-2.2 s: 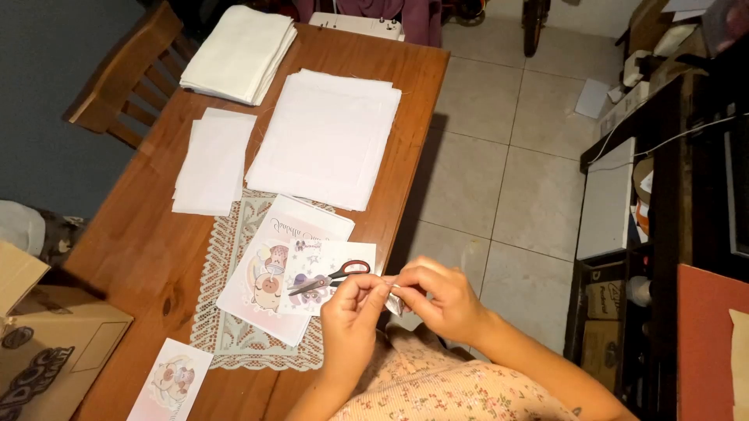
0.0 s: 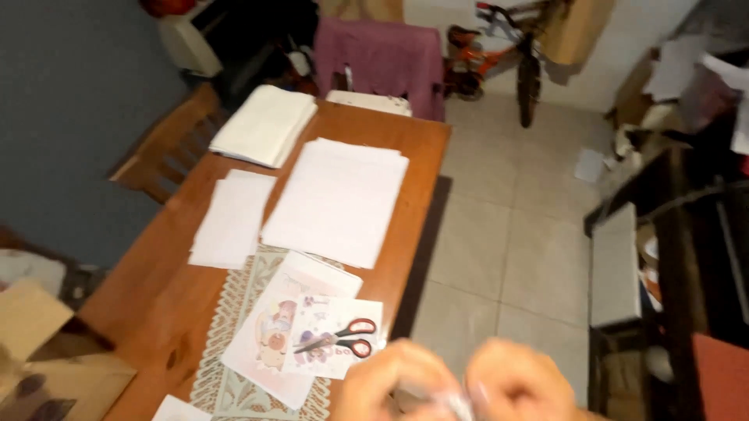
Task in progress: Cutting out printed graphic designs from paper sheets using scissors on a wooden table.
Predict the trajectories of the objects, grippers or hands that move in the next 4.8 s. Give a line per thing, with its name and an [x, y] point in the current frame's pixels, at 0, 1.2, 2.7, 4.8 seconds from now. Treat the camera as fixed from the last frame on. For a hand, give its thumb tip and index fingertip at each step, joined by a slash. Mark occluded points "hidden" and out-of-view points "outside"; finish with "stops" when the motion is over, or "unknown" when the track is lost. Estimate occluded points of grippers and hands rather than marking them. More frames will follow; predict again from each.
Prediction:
black and red scissors: [337, 339] [350, 339] hidden [433, 252]
small silvery wrapper: [454, 406] hidden [316, 350] hidden
left hand: [443, 393]/[429, 368] [325, 359]/[289, 347] [338, 324]/[335, 324] [276, 333]/[252, 398]
right hand: [467, 360]/[465, 370] [376, 339]/[371, 328] [400, 280]/[400, 267] [423, 377]/[426, 369]

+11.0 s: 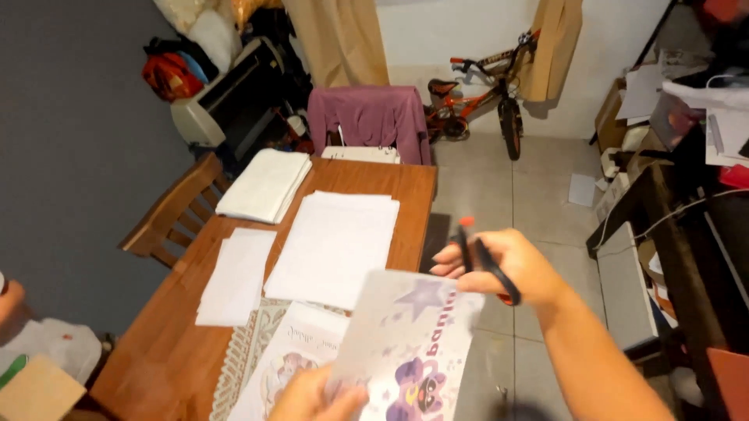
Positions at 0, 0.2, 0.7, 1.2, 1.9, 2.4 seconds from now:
left hand: [367, 391]/[367, 393] [354, 339]/[367, 321] [384, 322]/[395, 328] [292, 347]/[296, 375] [371, 333]/[350, 394] [317, 364]/outside
right hand: [456, 286]/[441, 259] [437, 295]/[452, 285] [422, 297]/[423, 269] [409, 399]/[411, 376] [473, 387]/[463, 371] outside/[448, 414]

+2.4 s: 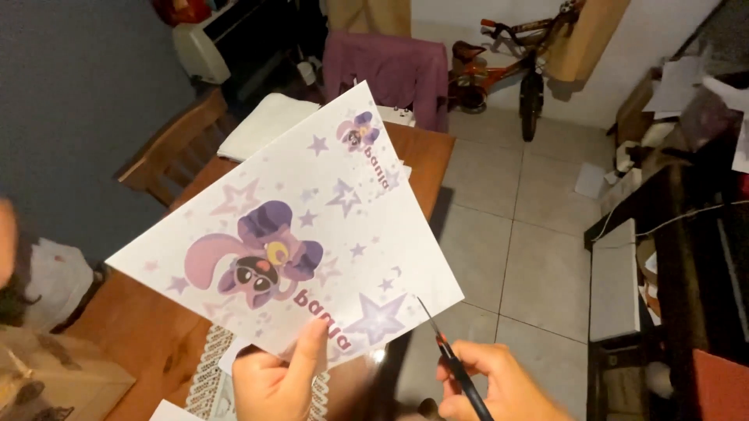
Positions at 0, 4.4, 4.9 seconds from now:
right hand: [442, 403]/[449, 389] [415, 346]/[419, 348] [417, 341]/[416, 351]

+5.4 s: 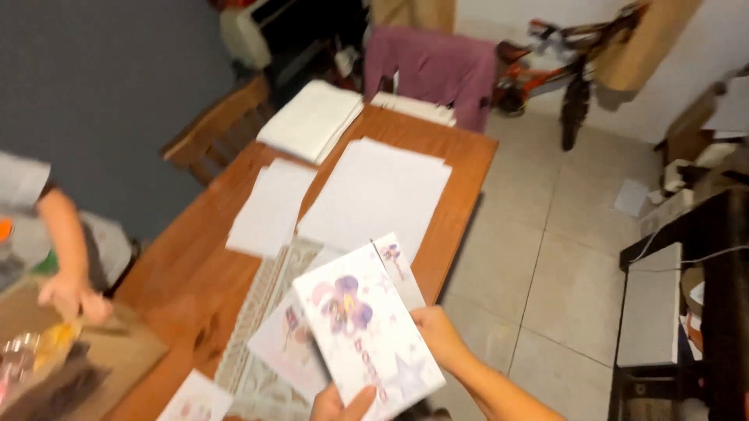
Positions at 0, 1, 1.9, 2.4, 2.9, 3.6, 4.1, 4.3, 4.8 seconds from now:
left hand: [371, 388]/[370, 372] outside [399, 397]/[389, 358] [390, 347]/[395, 350] [348, 358]/[338, 324] outside/[440, 361] stops
right hand: [401, 331]/[412, 340] [404, 357]/[407, 339] [404, 363]/[424, 363] [413, 365]/[422, 362] [422, 390]/[413, 358] outside/[564, 417] outside/[565, 418] outside/[566, 419] outside/[563, 417]

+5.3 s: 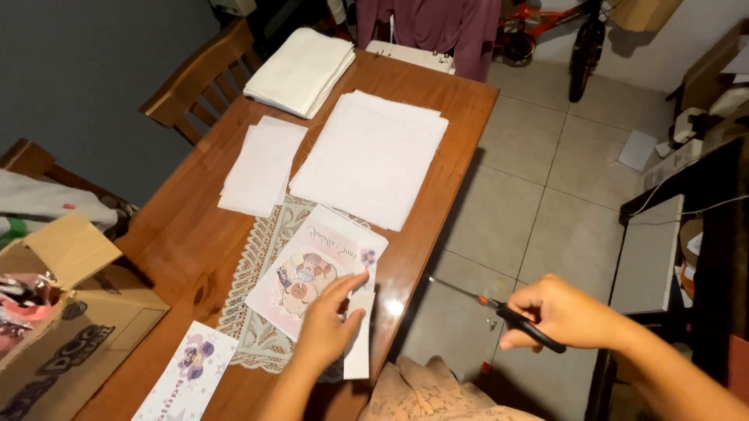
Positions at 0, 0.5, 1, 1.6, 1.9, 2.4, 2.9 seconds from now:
left hand: [359, 312]/[367, 275] [377, 315]/[378, 297] [432, 310]/[432, 290] [443, 291]/[437, 303] [476, 292]/[474, 305] [512, 299]/[509, 312] [335, 281]/[335, 274]
right hand: [499, 348]/[533, 335] [461, 317]/[465, 314] [446, 298]/[451, 301] [484, 390]/[503, 378] [498, 390]/[522, 388] [503, 384]/[532, 396] [477, 321]/[470, 305]

